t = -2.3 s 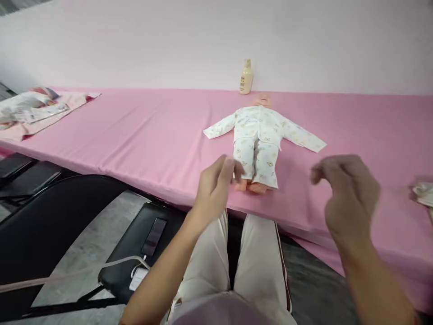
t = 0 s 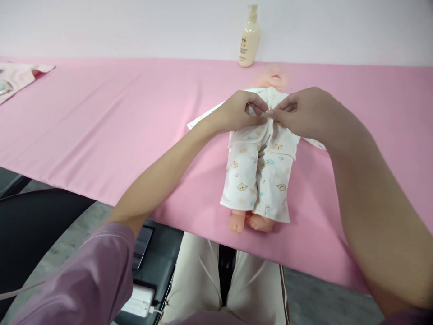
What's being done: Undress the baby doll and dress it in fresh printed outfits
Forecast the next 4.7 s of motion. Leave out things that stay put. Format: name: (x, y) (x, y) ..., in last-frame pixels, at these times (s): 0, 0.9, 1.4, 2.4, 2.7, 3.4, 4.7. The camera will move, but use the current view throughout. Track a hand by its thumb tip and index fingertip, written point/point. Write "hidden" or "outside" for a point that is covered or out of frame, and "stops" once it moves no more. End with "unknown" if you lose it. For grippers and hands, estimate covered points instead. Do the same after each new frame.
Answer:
left hand: (266, 119)/(267, 114) (269, 118)/(266, 117) (273, 117)/(266, 118) (261, 98)/(265, 95) (270, 97)/(271, 93) (276, 101)/(275, 94) (270, 98)/(268, 101)
right hand: (266, 117)/(277, 121) (268, 117)/(282, 124) (271, 120)/(280, 123) (267, 101)/(275, 98) (273, 95)/(279, 95) (275, 94)/(282, 98) (270, 101)/(274, 105)

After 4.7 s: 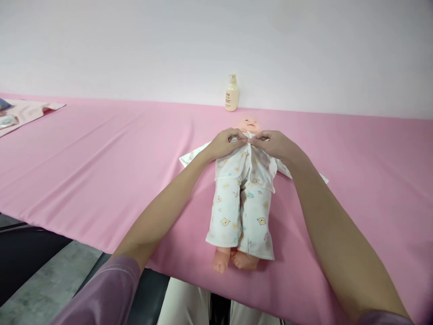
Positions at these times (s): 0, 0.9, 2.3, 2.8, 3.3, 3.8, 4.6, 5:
left hand: (247, 141)/(246, 143) (245, 130)/(243, 137) (250, 131)/(249, 132) (251, 128)/(250, 131) (248, 129)/(249, 131) stops
right hand: (248, 142)/(252, 145) (266, 138)/(270, 137) (253, 132)/(254, 134) (257, 131)/(256, 132) (254, 131)/(255, 132) (257, 131)/(257, 130) (257, 130)/(257, 131) (253, 127)/(252, 129)

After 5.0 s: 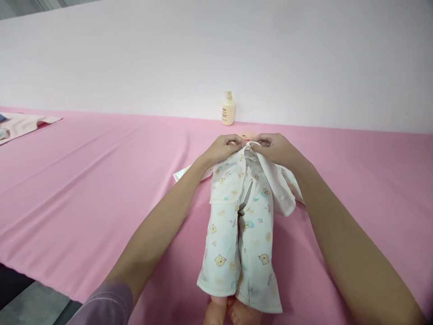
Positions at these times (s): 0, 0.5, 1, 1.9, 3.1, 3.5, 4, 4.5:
white printed baby shirt: (241, 172) (241, 172) (238, 169) (277, 183) (205, 180) (207, 183) (208, 181) (206, 179)
left hand: (244, 147)/(245, 147) (248, 144)/(245, 146) (242, 143)/(237, 147) (207, 157)/(200, 160) (215, 164)/(205, 158) (201, 164)/(196, 158) stops
right hand: (250, 145)/(249, 146) (248, 147)/(251, 146) (255, 143)/(257, 147) (288, 172)/(296, 174) (217, 167)/(215, 151) (218, 162)/(221, 144) (222, 158)/(221, 146) (215, 154)/(217, 139)

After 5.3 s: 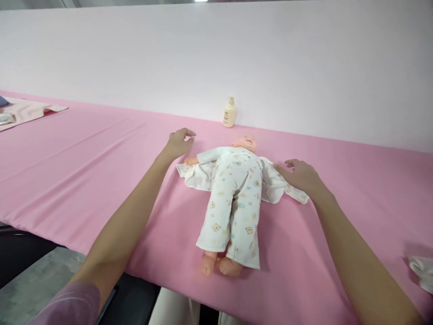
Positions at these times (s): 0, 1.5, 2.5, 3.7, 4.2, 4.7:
baby doll: (238, 178) (233, 175) (225, 176) (232, 177) stops
left hand: (192, 141)/(196, 137) (261, 166)/(265, 162) (260, 158)/(259, 153) (263, 165)/(264, 158) (239, 134)/(238, 138) (203, 162)/(199, 161)
right hand: (276, 164)/(283, 165) (276, 171)/(282, 175) (285, 168)/(288, 171) (277, 176)/(282, 176) unknown

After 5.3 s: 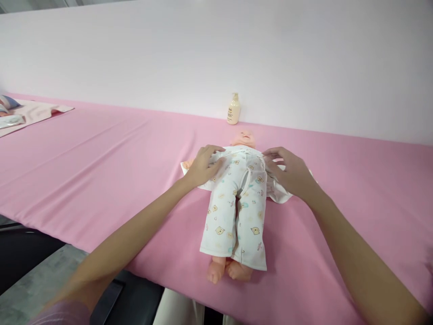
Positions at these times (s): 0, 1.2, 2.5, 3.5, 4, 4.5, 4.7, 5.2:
white printed baby pants: (237, 205) (237, 215) (237, 227) (236, 236) (237, 244) (234, 260) (231, 260) (234, 278)
left hand: (222, 158)/(223, 152) (229, 172)/(216, 179) (222, 218)/(215, 211) (223, 239)/(227, 218) (220, 265)/(228, 214) (215, 293)/(225, 243) (214, 309)/(217, 245) (222, 322)/(220, 264)
right hand: (266, 158)/(264, 155) (255, 173)/(268, 184) (247, 203)/(260, 197) (243, 232)/(254, 229) (253, 264)/(256, 229) (251, 296)/(254, 253) (246, 314)/(249, 255) (245, 313)/(248, 257)

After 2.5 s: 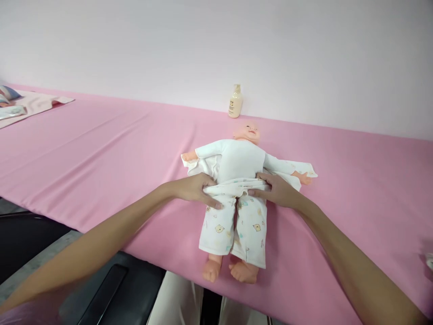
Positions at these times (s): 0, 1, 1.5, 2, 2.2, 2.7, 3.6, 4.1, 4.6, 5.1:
white printed baby pants: (235, 217) (235, 223) (234, 227) (232, 241) (230, 240) (232, 256) (229, 309) outside outside hidden
left hand: (221, 208)/(214, 202) (221, 227)/(226, 208) (218, 249)/(227, 204) (212, 275)/(223, 231) (211, 288)/(216, 233) (218, 301)/(218, 249) outside/(213, 306) outside outside unknown
right hand: (246, 194)/(259, 189) (241, 221)/(252, 218) (250, 249)/(254, 218) (246, 278)/(251, 240) (241, 295)/(247, 242) (241, 294)/(246, 244) (242, 320)/(244, 301) outside outside unknown

